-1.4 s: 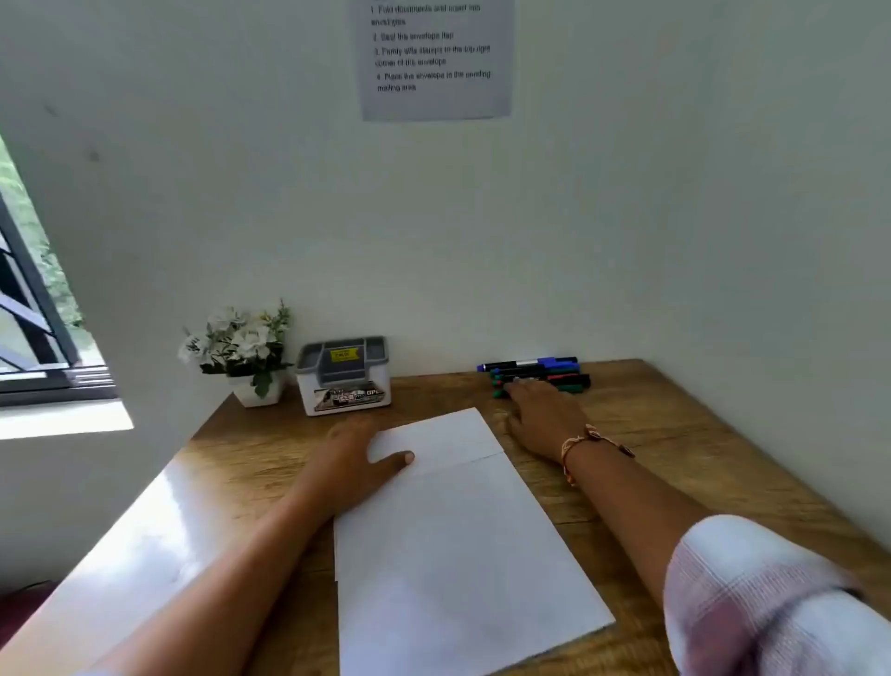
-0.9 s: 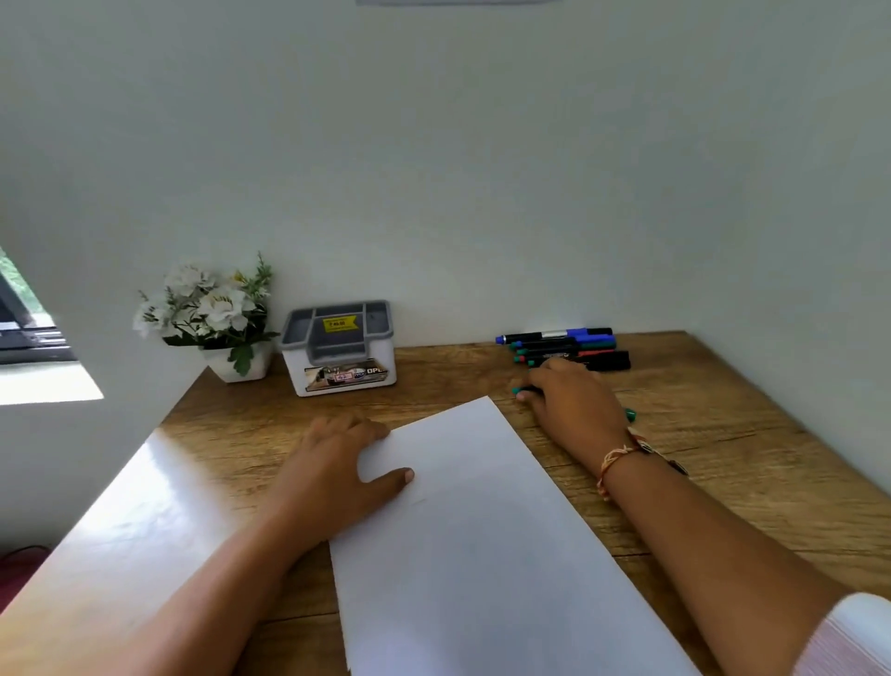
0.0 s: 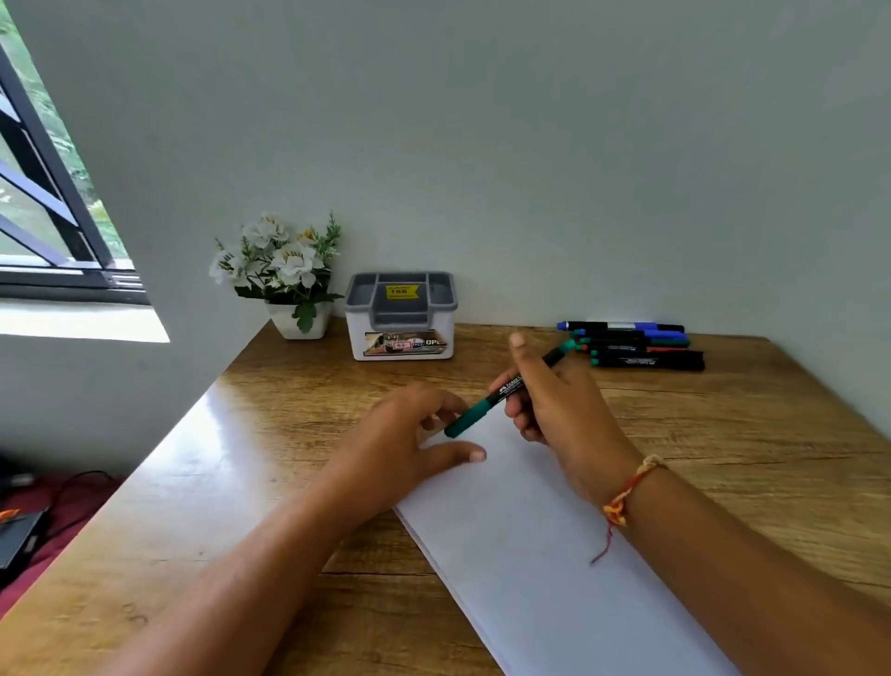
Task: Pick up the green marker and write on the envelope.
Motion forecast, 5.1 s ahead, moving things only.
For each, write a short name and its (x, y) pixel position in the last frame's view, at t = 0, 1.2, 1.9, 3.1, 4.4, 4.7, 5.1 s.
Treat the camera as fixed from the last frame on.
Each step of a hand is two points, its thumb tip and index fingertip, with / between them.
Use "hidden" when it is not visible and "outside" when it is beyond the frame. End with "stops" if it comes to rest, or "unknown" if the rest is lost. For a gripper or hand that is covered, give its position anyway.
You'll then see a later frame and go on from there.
green marker: (512, 386) (557, 370) (460, 440) (452, 451) (460, 447) stops
white envelope: (557, 557) (554, 517) stops
green marker cap: (466, 420) (408, 394) (384, 443) (377, 440) stops
left hand: (486, 457)/(477, 411) (400, 396)/(416, 396) (400, 470)/(410, 461) (390, 466)/(409, 456) stops
right hand: (520, 330)/(489, 389) (502, 348)/(468, 376) (398, 464)/(391, 473) (389, 472)/(389, 476) (398, 473)/(391, 468) stops

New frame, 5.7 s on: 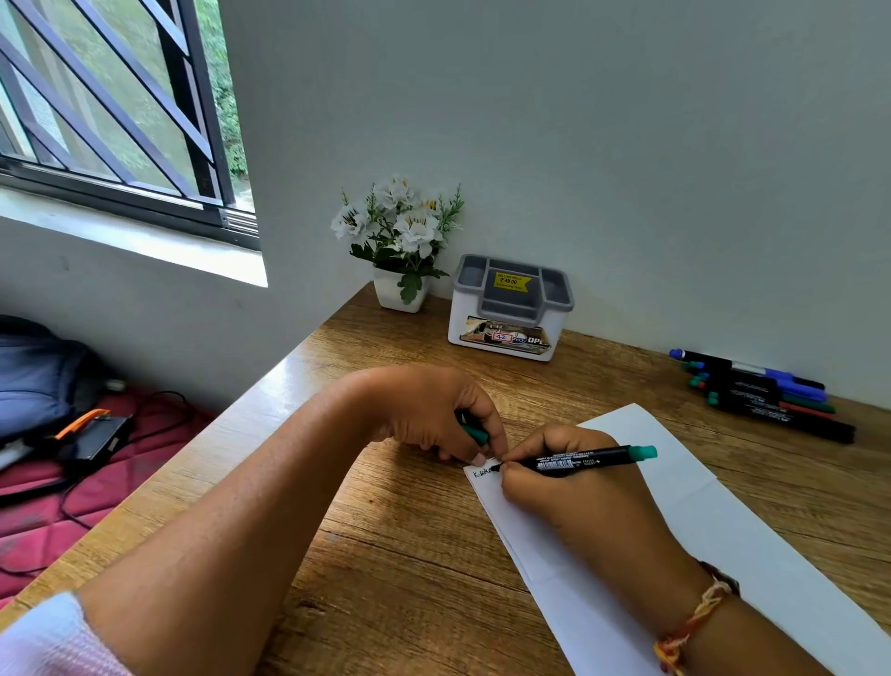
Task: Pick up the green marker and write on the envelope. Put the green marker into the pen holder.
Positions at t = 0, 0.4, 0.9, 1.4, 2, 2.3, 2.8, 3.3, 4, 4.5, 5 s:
green marker: (578, 460) (578, 458) (582, 456) (585, 455) (597, 448) (670, 412) (723, 403) (669, 409) (639, 405) (627, 330) (585, 259)
green marker cap: (473, 429) (473, 430) (474, 431) (474, 429) (474, 428) (507, 387) (565, 389) (586, 402) (607, 320) (619, 272) (593, 246)
left hand: (482, 459)/(503, 453) (483, 459)/(503, 452) (483, 460)/(503, 453) (483, 461)/(504, 454) (483, 460)/(504, 453) (508, 418)/(524, 385) (542, 408)/(551, 378) (560, 415)/(567, 392) (543, 397)/(557, 380) (524, 365)/(513, 337) (517, 370)/(513, 344)
right hand: (502, 468)/(499, 463) (506, 467)/(505, 469) (510, 466)/(511, 468) (511, 465)/(513, 468) (522, 457)/(521, 460) (568, 395)/(567, 377) (638, 365)/(590, 381) (596, 378)/(592, 393) (673, 347)/(561, 380) (596, 313)/(588, 310) (562, 277)/(575, 270)

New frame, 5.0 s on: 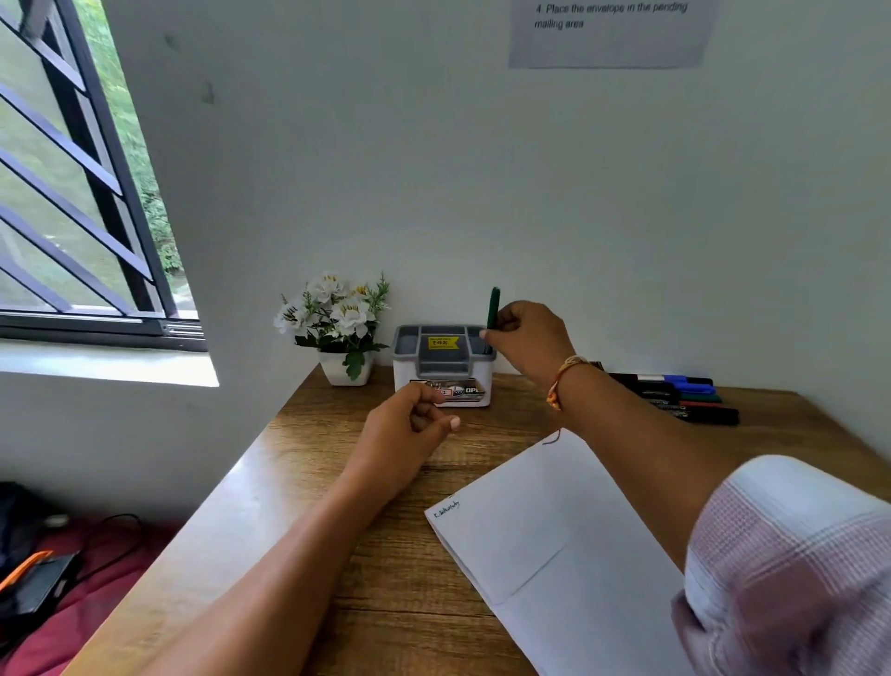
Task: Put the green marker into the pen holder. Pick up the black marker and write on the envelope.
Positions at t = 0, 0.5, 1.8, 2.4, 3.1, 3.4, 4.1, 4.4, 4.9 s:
green marker: (491, 318) (487, 337) stops
black marker: (696, 415) (696, 415) (531, 411) (579, 447) (584, 454) (546, 463) (529, 481) stops
green marker cap: (494, 307) (488, 327) stops
black marker cap: hidden hidden (479, 430) (463, 437) (446, 443) (442, 462) stops
left hand: (456, 420)/(448, 399) (469, 434)/(464, 417) (515, 442)/(512, 436) (517, 454)/(537, 438) (468, 455)/(486, 446) (471, 484)/(475, 486) (460, 495)/(475, 485) stops
right hand: (481, 332)/(491, 324) (563, 376)/(560, 368) (579, 383)/(576, 389) (533, 431)/(504, 441) (522, 452)/(507, 462) (478, 488)/(475, 487) (470, 500)/(464, 496) (472, 504)/(465, 500) (475, 502)/(472, 501)

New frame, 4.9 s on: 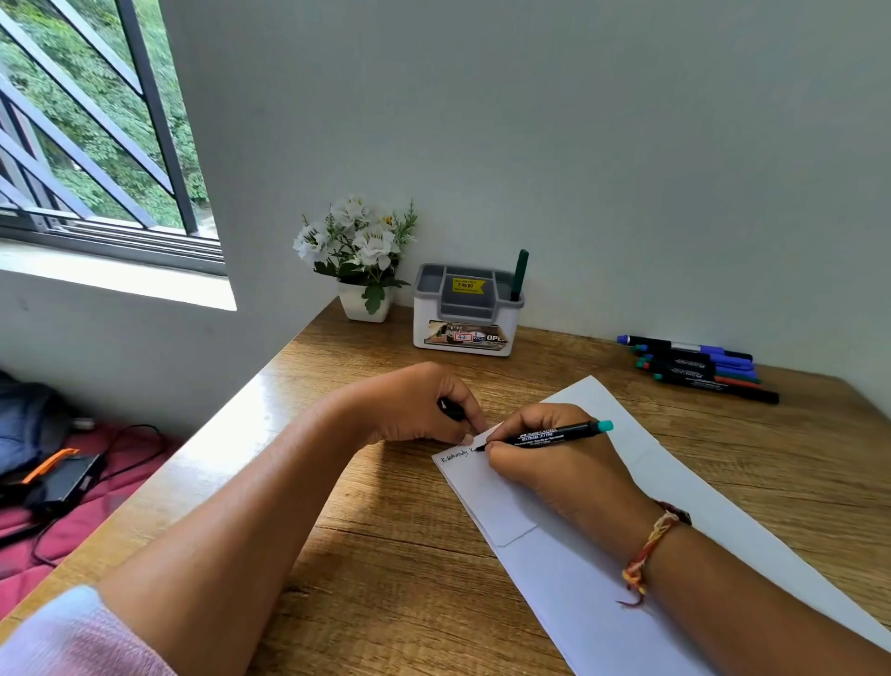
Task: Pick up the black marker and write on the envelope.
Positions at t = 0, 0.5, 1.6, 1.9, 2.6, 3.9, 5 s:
black marker: (547, 436) (549, 436) (553, 433) (556, 432) (555, 432) (561, 427) (596, 392)
black marker cap: (451, 408) (451, 408) (451, 408) (451, 408) (451, 409) (451, 409) (454, 380)
left hand: (472, 438)/(488, 430) (472, 439)/(488, 431) (471, 438)/(487, 430) (470, 440)/(489, 430) (471, 439)/(488, 429) (471, 437)/(490, 429) (474, 350)/(486, 352)
right hand: (488, 447)/(485, 445) (489, 445)/(485, 444) (495, 443)/(492, 440) (497, 444)/(494, 440) (498, 441)/(497, 440) (505, 440)/(505, 440) (543, 373)/(531, 364)

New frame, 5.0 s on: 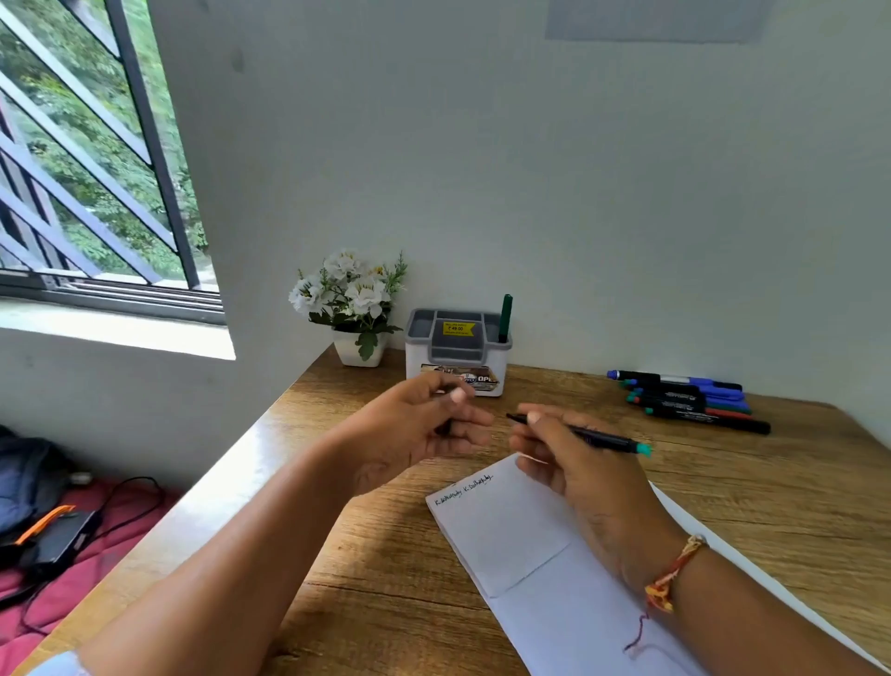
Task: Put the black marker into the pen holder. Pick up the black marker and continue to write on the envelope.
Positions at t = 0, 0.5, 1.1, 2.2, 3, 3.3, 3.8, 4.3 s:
black marker: (582, 433) (559, 440) (570, 433) (543, 424) (425, 331) (440, 341) stops
black marker cap: (444, 425) (459, 405) (457, 408) (479, 415) (414, 316) (434, 332) (437, 342) (437, 342)
left hand: (462, 395)/(476, 396) (458, 379)/(491, 411) (492, 428)/(498, 409) (503, 434)/(506, 422) (425, 324)/(416, 300) (435, 337)/(440, 321) (505, 453)/(508, 450) (513, 488)/(515, 471)
right hand: (530, 415)/(518, 407) (527, 415)/(504, 404) (539, 409)/(520, 400) (527, 427)/(528, 411) (510, 434)/(512, 424) (504, 441)/(506, 424) (517, 444)/(513, 438) (659, 421)/(669, 400)

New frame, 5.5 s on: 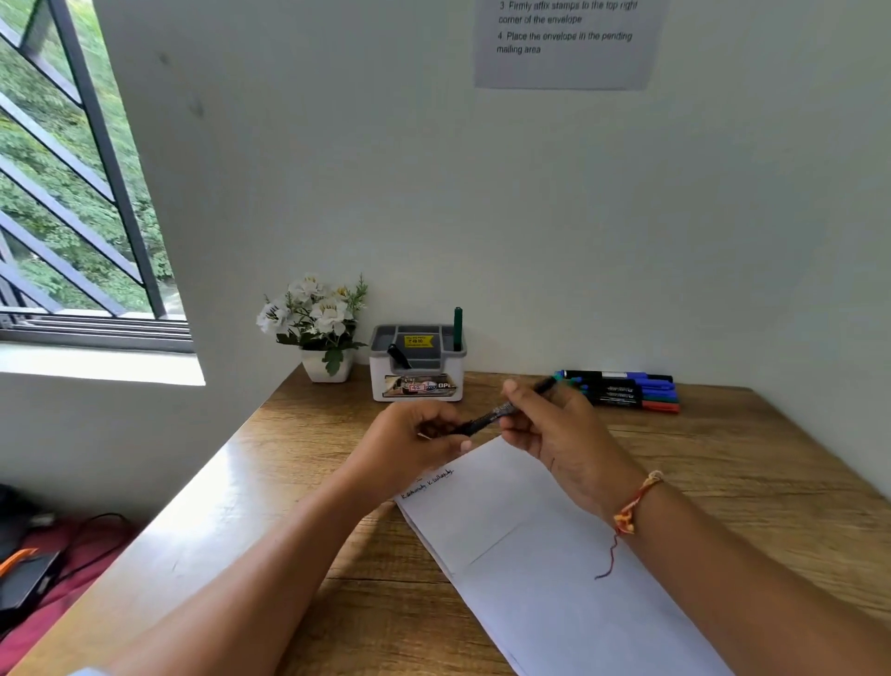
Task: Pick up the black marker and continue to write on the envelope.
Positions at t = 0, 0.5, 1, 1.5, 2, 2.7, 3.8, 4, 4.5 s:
black marker: (498, 411) (524, 432) (530, 431) (515, 452) (513, 452) (516, 454) (520, 452) stops
black marker cap: (457, 431) (441, 435) (427, 438) (420, 449) stops
left hand: (474, 444)/(474, 427) (467, 439)/(482, 431) (426, 428)/(444, 420) (450, 466)/(456, 456) stops
right hand: (508, 384)/(500, 399) (489, 412)/(467, 427) (492, 415)/(469, 432) (464, 469)/(454, 458) (464, 466)/(458, 465) (465, 468)/(458, 469) (471, 463)/(465, 466) stops

